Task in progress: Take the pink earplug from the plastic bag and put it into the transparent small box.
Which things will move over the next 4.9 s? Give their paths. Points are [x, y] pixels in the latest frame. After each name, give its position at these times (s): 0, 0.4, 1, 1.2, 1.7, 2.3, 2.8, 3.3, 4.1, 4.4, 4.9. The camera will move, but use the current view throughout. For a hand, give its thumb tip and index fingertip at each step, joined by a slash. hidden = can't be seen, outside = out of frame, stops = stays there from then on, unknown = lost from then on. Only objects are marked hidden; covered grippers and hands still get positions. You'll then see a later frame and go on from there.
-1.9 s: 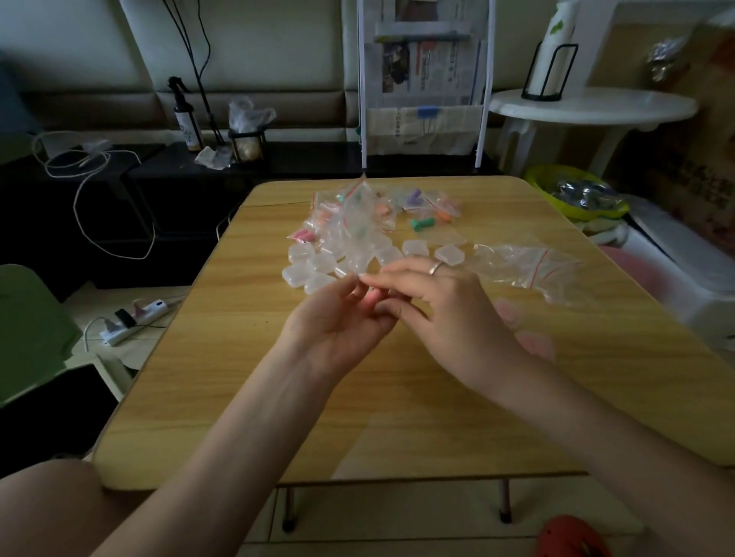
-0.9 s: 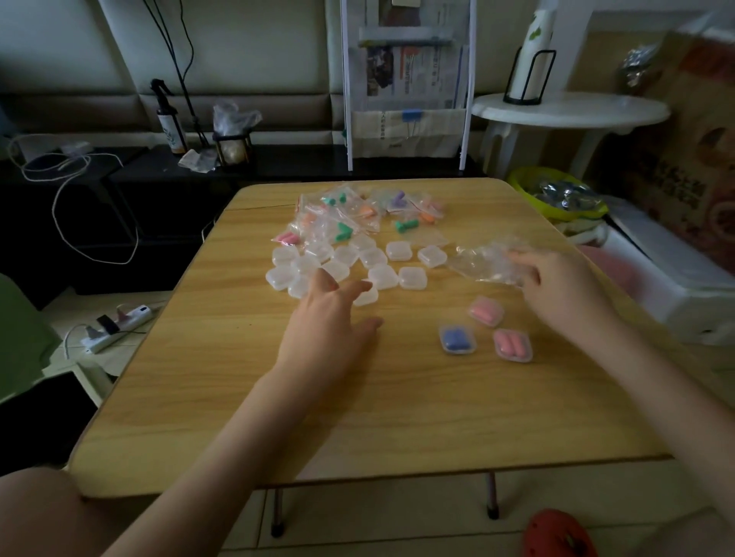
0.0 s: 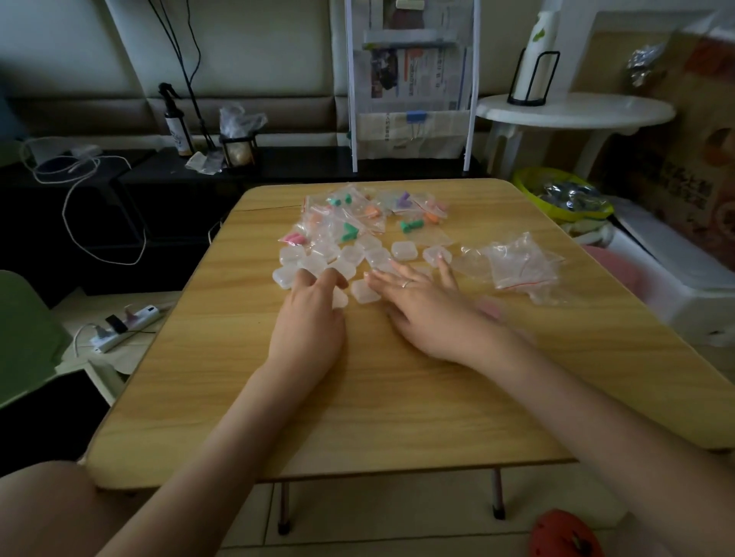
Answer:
pink earplug: hidden hidden [348, 317] [361, 325] [396, 347] [363, 312] [393, 269] [387, 286] [353, 276] [349, 280] [367, 287]
pink earplug: hidden hidden [343, 323] [356, 331] [391, 354] [359, 318] [372, 307] hidden hidden [373, 301] [379, 288]
small clear hinged box: [365, 291] [381, 284] [379, 282] [380, 288] [425, 315] [361, 265] [380, 268] [394, 269] [357, 261] [353, 265] [374, 272]
left hand: [331, 305]/[345, 276] [346, 260]/[342, 266] [382, 273]/[376, 296] [383, 283]/[390, 301] [434, 313]/[440, 329] [348, 259]/[392, 272] [373, 270]/[391, 289] [383, 267]/[410, 291] [367, 273]/[385, 274] [350, 266]/[382, 279] [369, 273]/[397, 286]
right hand: [387, 301]/[363, 265] [383, 301]/[367, 259] [378, 294]/[370, 249] [382, 300]/[364, 254] [394, 286]/[389, 289] [362, 323]/[355, 300] [396, 261]/[397, 255] [382, 274]/[390, 266] [362, 315]/[358, 294] [372, 298]/[376, 292] [385, 291]/[377, 278]

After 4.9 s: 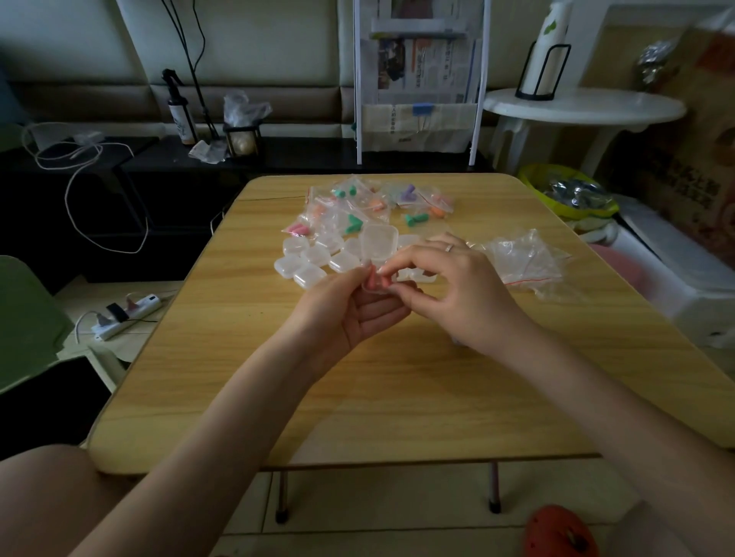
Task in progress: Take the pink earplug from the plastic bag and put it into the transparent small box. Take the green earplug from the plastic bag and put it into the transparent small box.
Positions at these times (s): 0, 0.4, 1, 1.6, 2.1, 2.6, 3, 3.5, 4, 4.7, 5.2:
pink earplug: [371, 279] [372, 279] [383, 287] [425, 273] [455, 262] [459, 278] [462, 291] [465, 308] [467, 307] [467, 307] hidden
pink earplug: [384, 280] [384, 280] [395, 289] [435, 273] [464, 262] [469, 279] [472, 293] [477, 310] [477, 308] [477, 308] hidden
small clear hinged box: [379, 264] [378, 265] [390, 286] [393, 281] [459, 262] [468, 294] [465, 298] [470, 306] [472, 307] [472, 307] hidden
clear zip bag with red seal: [421, 222] [421, 222] [421, 222] [421, 222] [421, 222] [421, 222] [421, 222] [421, 222] [414, 220] [398, 218] [395, 254]
green earplug: [411, 221] [411, 221] [411, 221] [411, 221] [411, 221] [411, 221] [411, 221] [411, 221] [411, 221] [381, 207] [357, 250]
green earplug: [421, 217] [421, 217] [421, 217] [421, 217] [421, 217] [421, 217] [421, 217] [421, 217] [408, 206] [390, 191] [367, 243]
left hand: [373, 265]/[401, 279] [373, 265]/[404, 278] [364, 260]/[413, 292] [392, 270]/[409, 288] [369, 278]/[370, 272] [339, 292]/[351, 271] [335, 290]/[329, 272] [334, 298]/[350, 274] [334, 288]/[351, 274] [341, 245]/[342, 223] [369, 259]/[360, 246]
right hand: [389, 284]/[381, 270] [393, 271]/[377, 266] [411, 249]/[388, 242] [391, 276]/[377, 267] [453, 272]/[445, 241] [448, 300]/[447, 294] [446, 291]/[453, 283] [445, 287]/[451, 286] [424, 215]/[405, 208] [409, 211]/[403, 191] [428, 271]/[416, 270]

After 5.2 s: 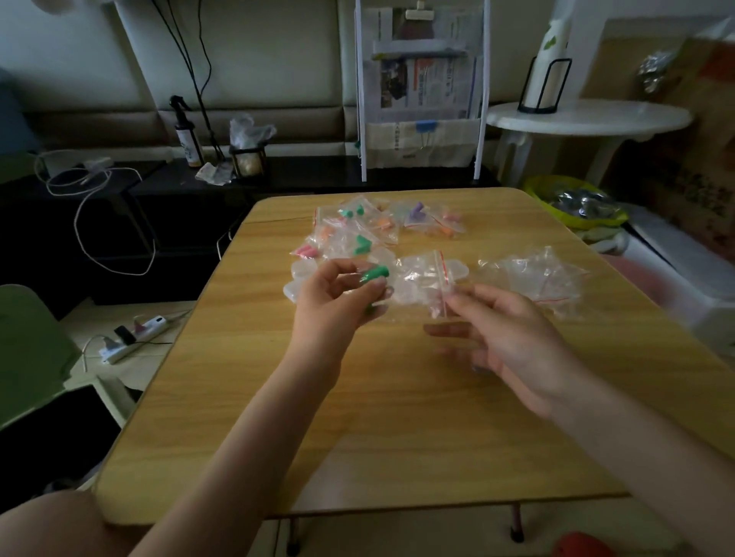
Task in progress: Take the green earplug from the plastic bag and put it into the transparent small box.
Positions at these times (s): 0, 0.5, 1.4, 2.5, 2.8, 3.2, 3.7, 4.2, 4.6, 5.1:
clear zip bag with red seal: [411, 283] [448, 287] [432, 305] [428, 313] [432, 301] [438, 294] [446, 291] [440, 290] [432, 289] [392, 279]
green earplug: [370, 276] [460, 276] hidden [431, 324] [417, 308] [399, 286] [411, 290] [423, 303] [424, 303] [443, 281]
green earplug: [381, 271] [467, 278] hidden hidden hidden [393, 274] [425, 295] [434, 296] [443, 298] [460, 275]
left hand: [382, 284]/[372, 271] [440, 287]/[413, 293] [421, 302]/[421, 331] [414, 294]/[411, 327] [463, 314]/[441, 341] [391, 282]/[397, 286] [405, 291]/[408, 301] [401, 286]/[407, 295] [392, 290]/[395, 294] [354, 287]/[361, 288]
right hand: [444, 296]/[430, 294] [426, 308]/[434, 316] [430, 303]/[433, 335] [437, 312]/[425, 314] [430, 325]/[409, 322] [426, 304]/[411, 255] [429, 296]/[417, 266] [428, 305]/[417, 281] [427, 305]/[442, 302] [447, 284]/[446, 267]

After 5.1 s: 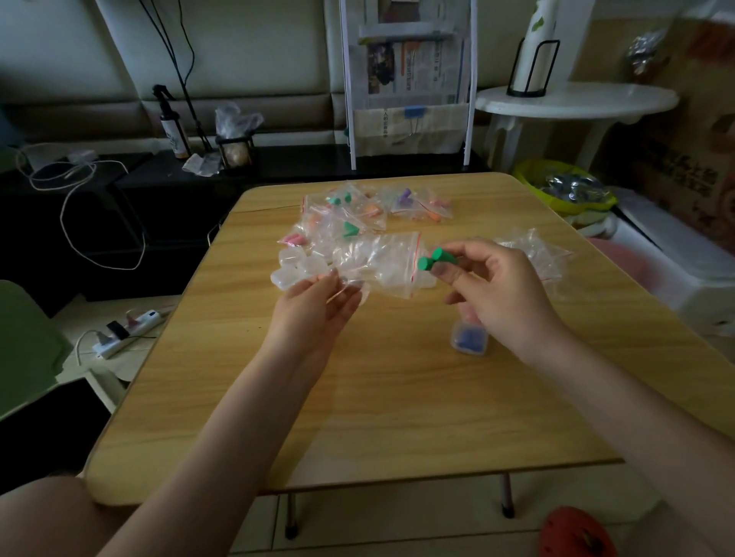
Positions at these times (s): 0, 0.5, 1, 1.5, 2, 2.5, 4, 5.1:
clear zip bag with red seal: [377, 263] [427, 235] [501, 244] [511, 248] stops
green earplug: [426, 263] [458, 243] [535, 249] [434, 304] [426, 306] hidden [443, 288] hidden
green earplug: [442, 256] [474, 242] [553, 249] [502, 269] [438, 293] hidden [437, 279] hidden
small clear hinged box: hidden [425, 275] [425, 275] [425, 275] [425, 275] [422, 275] [391, 288] [391, 289]
left hand: [340, 272]/[346, 272] [360, 265]/[334, 270] [374, 287]/[375, 272] [437, 311]/[446, 284] [426, 316]/[408, 279] [372, 295]/[366, 276] [383, 283]/[400, 282] [383, 282]/[396, 280]
right hand: [430, 265]/[429, 249] [459, 252]/[461, 237] [541, 250]/[547, 246] [439, 292]/[437, 318] [424, 287]/[407, 298] [411, 272]/[410, 259] [383, 303]/[383, 267] [395, 283]/[376, 268]

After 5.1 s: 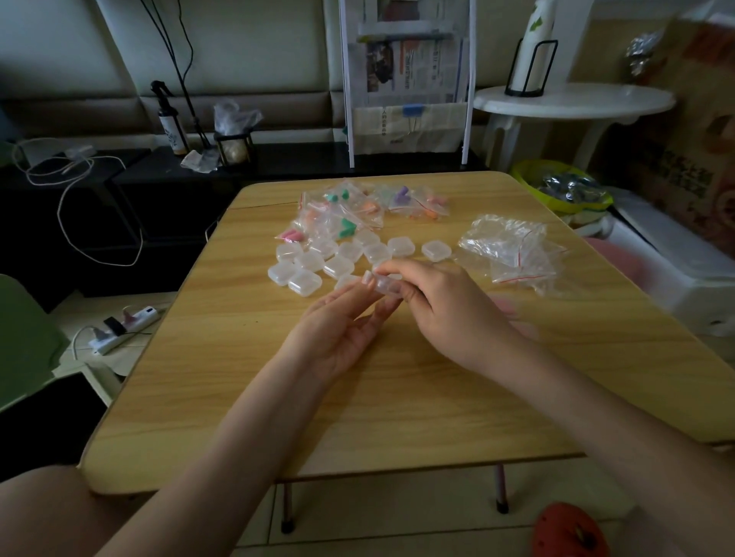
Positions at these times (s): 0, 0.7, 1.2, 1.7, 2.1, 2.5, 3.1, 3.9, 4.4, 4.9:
green earplug: hidden hidden [407, 274] [389, 298] [391, 300] [391, 306] [388, 301] [392, 307] [399, 303] [402, 286]
green earplug: hidden hidden [422, 261] [402, 287] [404, 283] [400, 283] [402, 298] [398, 306] [412, 303] [415, 284]
small clear hinged box: [387, 284] [422, 308] [388, 286] [394, 296] [392, 297] [391, 295] [391, 287] [389, 293] [404, 291] [408, 285]
left hand: [379, 277]/[392, 275] [417, 312]/[434, 296] [383, 287]/[382, 283] [388, 288]/[395, 282] [389, 293]/[392, 285] [397, 294]/[394, 280] [383, 292]/[386, 288] [387, 302]/[381, 295] [381, 286]/[398, 291] [393, 287]/[408, 290]
right hand: [390, 277]/[372, 263] [429, 250]/[406, 264] [411, 276]/[402, 264] [396, 296]/[377, 288] [397, 291]/[383, 285] [397, 292]/[392, 269] [396, 282]/[393, 279] [396, 300]/[385, 276] [415, 254]/[395, 236] [403, 285]/[393, 264]

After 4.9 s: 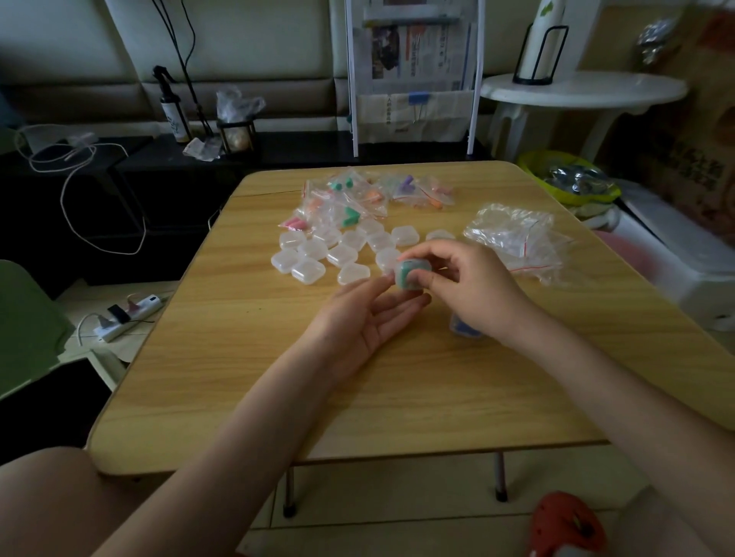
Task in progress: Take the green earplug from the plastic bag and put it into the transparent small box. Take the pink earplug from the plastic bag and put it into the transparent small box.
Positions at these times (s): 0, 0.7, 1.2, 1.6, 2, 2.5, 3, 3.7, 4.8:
green earplug: [407, 274] [468, 259] [528, 274] [536, 299] stops
green earplug: [419, 272] [478, 259] [541, 275] [551, 300] [543, 296] stops
small clear hinged box: [412, 273] [472, 258] [534, 274] [542, 298] [536, 296] stops
zip bag of pink earplugs: [440, 191] [440, 191] [440, 191] [440, 191] [440, 191] [440, 191] [436, 192] [394, 252] [399, 255]
left hand: [397, 275]/[412, 279] [449, 338]/[471, 292] [481, 360]/[487, 294] [481, 361]/[484, 297] [473, 348]/[473, 294] [423, 311]/[413, 265] [382, 293]/[364, 241] [387, 247]/[388, 257] [399, 254]/[402, 289]
right hand: [407, 273]/[397, 252] [468, 249]/[470, 239] [523, 264]/[521, 254] [524, 287]/[527, 283] [555, 243]/[517, 209] [533, 244]/[509, 234] [450, 199]/[437, 183] [390, 272]/[399, 275] [402, 253]/[406, 286]

